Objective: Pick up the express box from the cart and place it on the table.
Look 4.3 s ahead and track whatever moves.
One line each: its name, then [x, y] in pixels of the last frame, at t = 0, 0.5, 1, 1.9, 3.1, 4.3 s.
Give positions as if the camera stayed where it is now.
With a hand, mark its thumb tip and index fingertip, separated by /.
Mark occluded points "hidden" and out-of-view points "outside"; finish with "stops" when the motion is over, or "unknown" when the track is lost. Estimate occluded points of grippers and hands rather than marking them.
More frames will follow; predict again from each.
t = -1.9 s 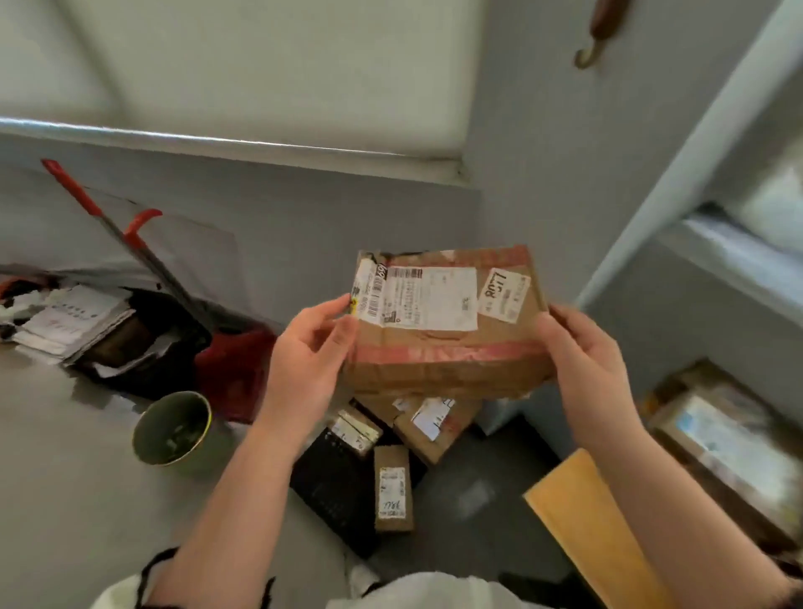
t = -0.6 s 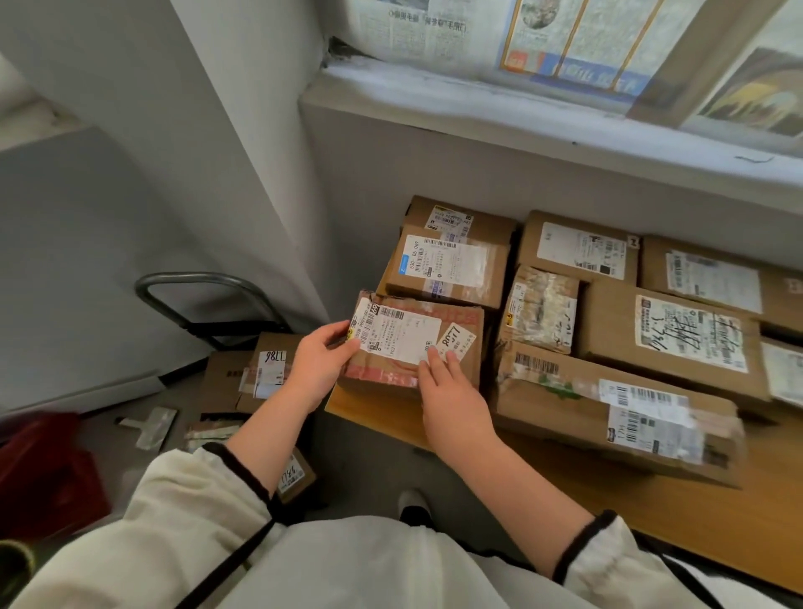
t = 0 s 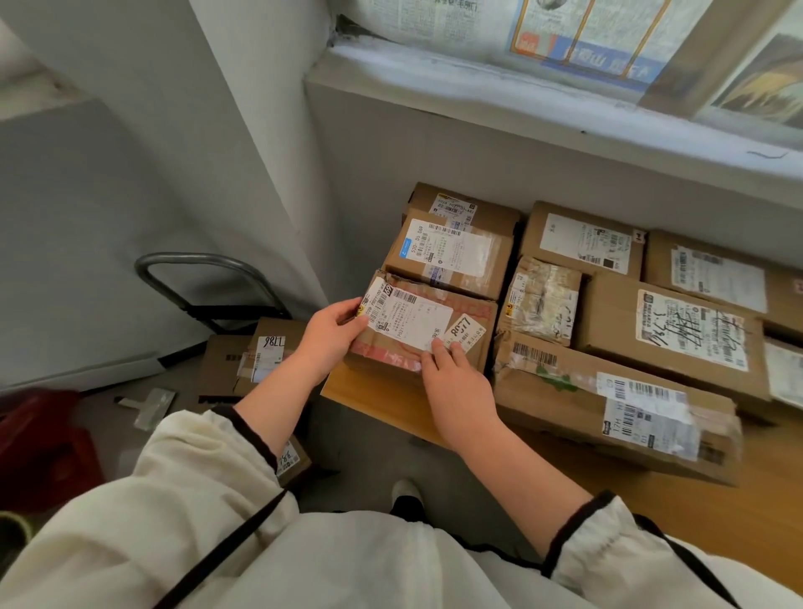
cardboard box with yellowish tape: [211, 423] [211, 423] [211, 423] [208, 421] outside outside
left hand: [367, 314]/[364, 295] [147, 373]/[121, 355] outside [184, 417]/[180, 417] outside unknown
right hand: [438, 393]/[425, 338] [275, 385]/[268, 340] [164, 418]/[178, 393] [224, 423]/[240, 428] outside outside

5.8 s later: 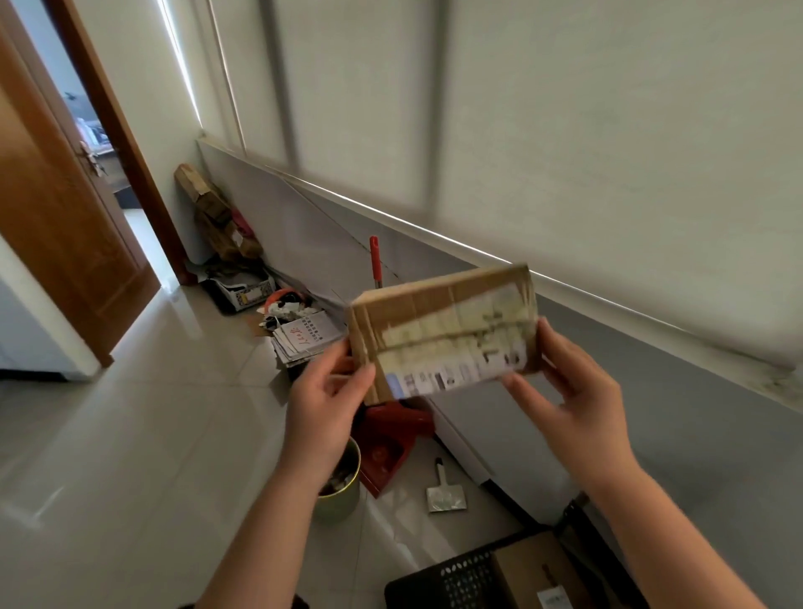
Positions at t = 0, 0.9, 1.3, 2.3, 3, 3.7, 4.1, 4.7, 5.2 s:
cardboard box with yellowish tape: [445, 334] [446, 366] [464, 381] [484, 385] outside hidden hidden hidden hidden
left hand: [371, 363]/[372, 335] [373, 342]/[375, 340] [383, 368]/[398, 367] [414, 438]/[401, 412] outside unknown
right hand: [506, 381]/[530, 312] [529, 351]/[521, 366] [549, 372]/[529, 372] [549, 460]/[558, 431] outside unknown

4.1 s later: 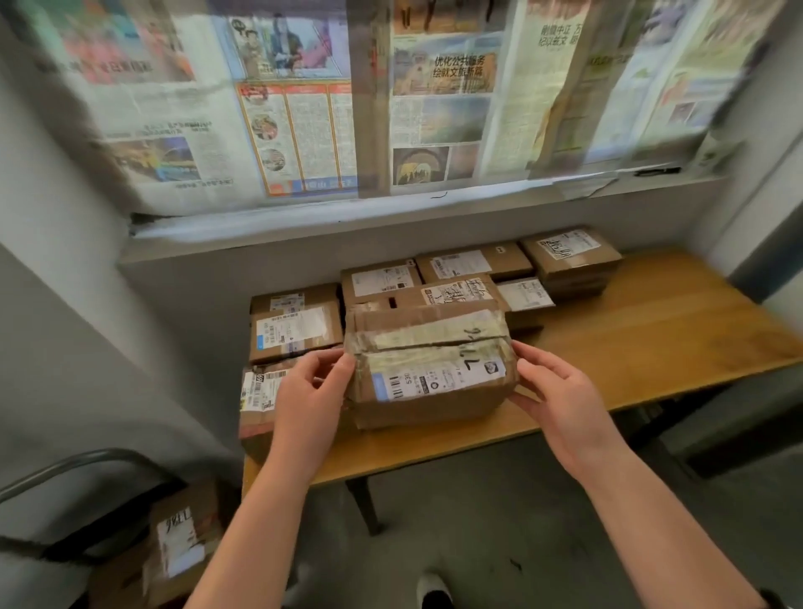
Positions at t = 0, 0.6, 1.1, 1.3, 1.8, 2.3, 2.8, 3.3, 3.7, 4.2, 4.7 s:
cardboard box with yellowish tape: [429, 364] [563, 353] [573, 327] [551, 342] [598, 307] [592, 299] [577, 305] [577, 304] [579, 302] [573, 296] [573, 296]
left hand: [348, 352]/[350, 349] [508, 335]/[508, 335] [547, 304]/[537, 307] [528, 319]/[513, 322] [582, 280]/[568, 291] [577, 282]/[568, 292] [560, 286]/[549, 291] [556, 287]/[538, 295] [561, 285]/[536, 285] [546, 283]/[516, 254] [356, 496]/[285, 483]
right hand: [520, 358]/[503, 335] [663, 342]/[650, 324] [638, 300]/[636, 291] [606, 321]/[604, 311] [647, 283]/[645, 281] [643, 276]/[642, 272] [626, 282]/[627, 279] [625, 280]/[627, 279] [626, 278]/[632, 273] [581, 277]/[580, 238] [443, 418]/[422, 365]

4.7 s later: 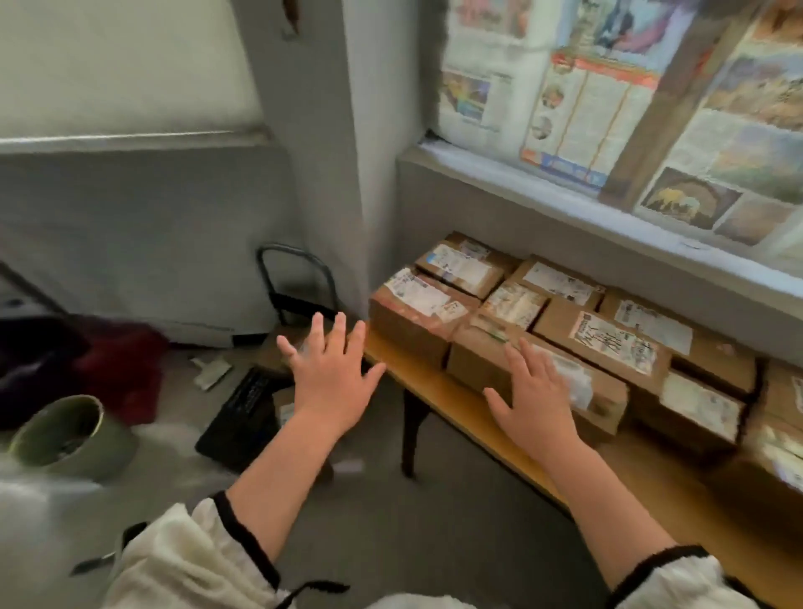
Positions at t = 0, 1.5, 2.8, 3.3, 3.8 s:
long cardboard box marked 7786: [292, 416] [292, 416] [143, 262] [40, 137] outside
left hand: [383, 359]/[359, 316] [244, 409]/[238, 422] [114, 282]/[115, 265] outside outside
right hand: [484, 386]/[506, 339] [290, 397]/[301, 403] [159, 265]/[164, 243] [98, 156]/[72, 116] [82, 100]/[65, 79]

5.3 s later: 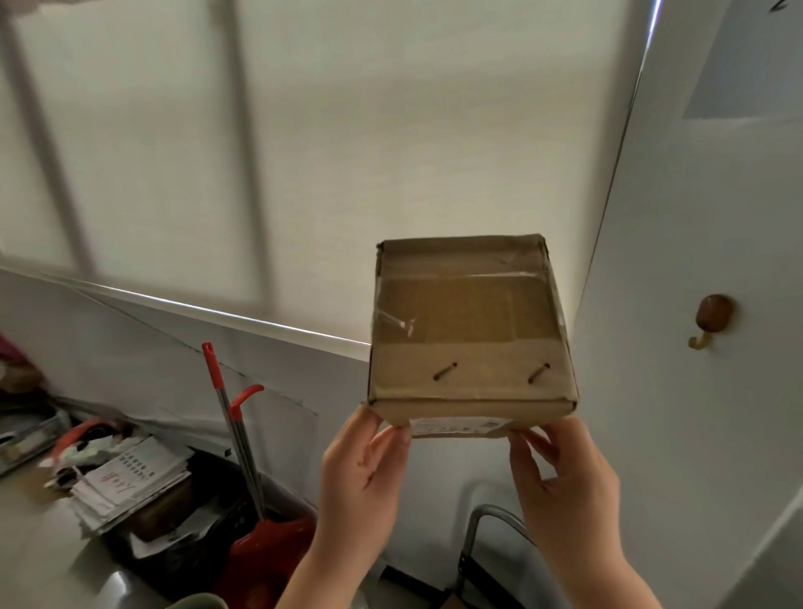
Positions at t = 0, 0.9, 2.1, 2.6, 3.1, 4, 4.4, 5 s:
long cardboard box marked 7786: [467, 337] [462, 398] [508, 365] [554, 414] [575, 538] hidden hidden hidden
left hand: [407, 427]/[419, 384] [429, 372]/[439, 366] [452, 359]/[458, 317] [482, 391]/[493, 360] [493, 481]/[523, 468] unknown
right hand: [513, 441]/[514, 404] [512, 402]/[497, 363] [576, 384]/[537, 362] [636, 416]/[589, 401] [677, 529]/[645, 504] unknown

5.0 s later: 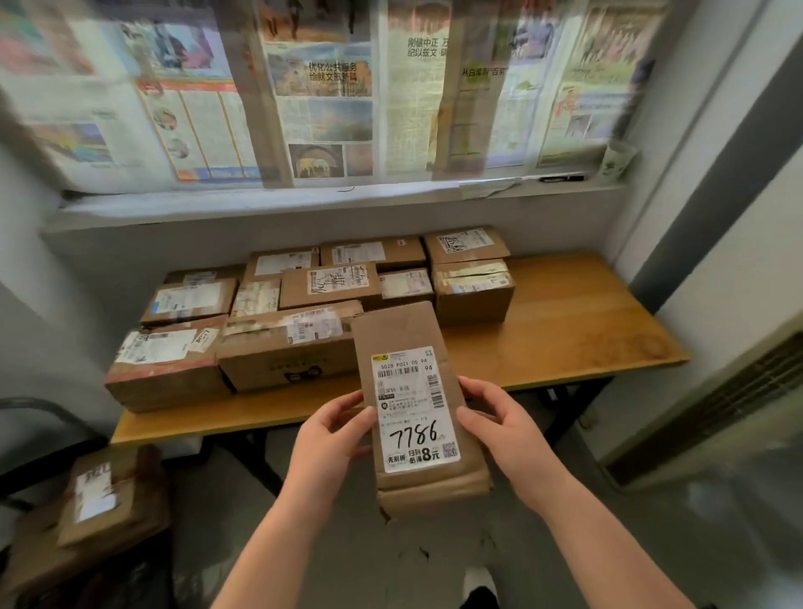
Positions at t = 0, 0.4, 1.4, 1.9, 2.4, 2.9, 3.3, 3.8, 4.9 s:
long cardboard box marked 7786: [417, 408] [479, 370] [430, 346] [426, 343] [428, 343] [427, 344] [433, 339] [444, 339] [444, 339]
left hand: [374, 410]/[364, 389] [466, 367]/[439, 365] [451, 340]/[437, 351] [448, 335]/[435, 345] [447, 335]/[437, 345] [446, 333]/[437, 345] [447, 331]/[433, 348] [423, 266]/[421, 260] [405, 265]/[393, 280]
right hand: [454, 406]/[454, 378] [515, 344]/[500, 319] [444, 300]/[427, 299] [456, 308]/[437, 306] [467, 317]/[446, 313] [468, 319]/[447, 315] [479, 304]/[460, 300] [472, 269]/[460, 268] [414, 264]/[412, 277]

